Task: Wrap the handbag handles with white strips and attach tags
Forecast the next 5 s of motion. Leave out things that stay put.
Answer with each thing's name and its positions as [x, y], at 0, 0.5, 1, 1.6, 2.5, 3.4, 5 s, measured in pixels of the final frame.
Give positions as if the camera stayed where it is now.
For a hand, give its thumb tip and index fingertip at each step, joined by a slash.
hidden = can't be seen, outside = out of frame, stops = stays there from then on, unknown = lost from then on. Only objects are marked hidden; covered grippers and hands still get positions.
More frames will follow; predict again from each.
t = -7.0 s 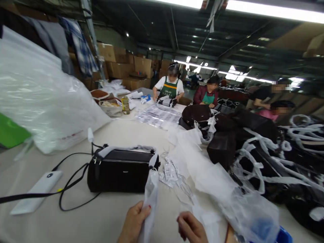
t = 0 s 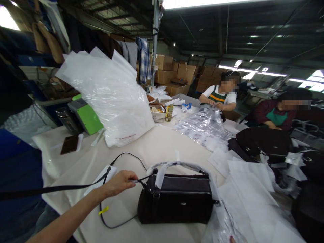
white wrapping strip: [133, 181] [137, 179] [141, 177] [144, 177] hidden hidden hidden
left hand: [135, 184]/[138, 184] [138, 183]/[144, 177] [137, 180]/[142, 176] [140, 179]/[143, 179] [143, 183]/[149, 178] [142, 183]/[141, 186] unknown

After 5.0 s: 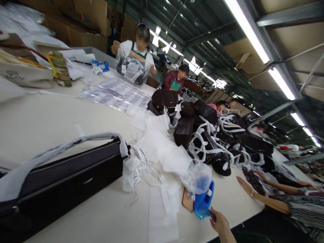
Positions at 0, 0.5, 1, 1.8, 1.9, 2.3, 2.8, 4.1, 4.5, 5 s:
black handbag with wrapped handles: hidden hidden [83, 176] [75, 173] [74, 172] [73, 172] [72, 172] [82, 172] [84, 170] [77, 171]

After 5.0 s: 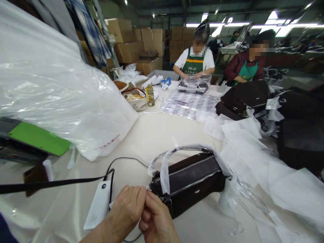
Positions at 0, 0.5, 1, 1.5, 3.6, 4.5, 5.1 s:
black handbag with wrapped handles: [188, 182] [189, 179] [188, 177] [189, 177] [190, 195] [190, 195] [187, 183]
white wrapping strip: [148, 189] [148, 184] [146, 181] [147, 182] [122, 189] stops
hang tag with ribbon loop: hidden hidden hidden hidden [245, 211] outside [185, 240]
left hand: [143, 196]/[146, 193] [143, 192]/[146, 185] [144, 187]/[146, 186] [144, 181]/[142, 174] unknown
right hand: [146, 193]/[145, 194] [147, 191]/[143, 190] [152, 191]/[146, 185] [153, 194]/[149, 186] [261, 226]/[261, 232] unknown

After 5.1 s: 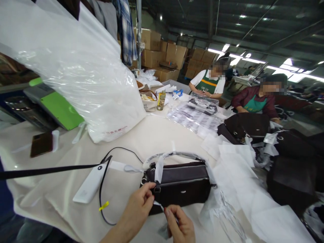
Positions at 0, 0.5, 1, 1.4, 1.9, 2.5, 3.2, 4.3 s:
hang tag with ribbon loop: [165, 228] [168, 220] [169, 212] [165, 212] [164, 216] [156, 220] [154, 220] [150, 219]
left hand: [153, 196]/[156, 187] [153, 192]/[158, 187] [155, 193]/[160, 188] [158, 196]/[161, 190] [153, 200]/[165, 200] [154, 195]/[162, 202] [153, 196]/[155, 202] [139, 235]/[142, 240]
right hand: [166, 210]/[164, 220] [168, 205]/[166, 213] [166, 202]/[163, 209] [161, 202]/[157, 207] [160, 208]/[157, 205] [161, 204]/[157, 207] [160, 202]/[157, 208] [152, 206]/[151, 213]

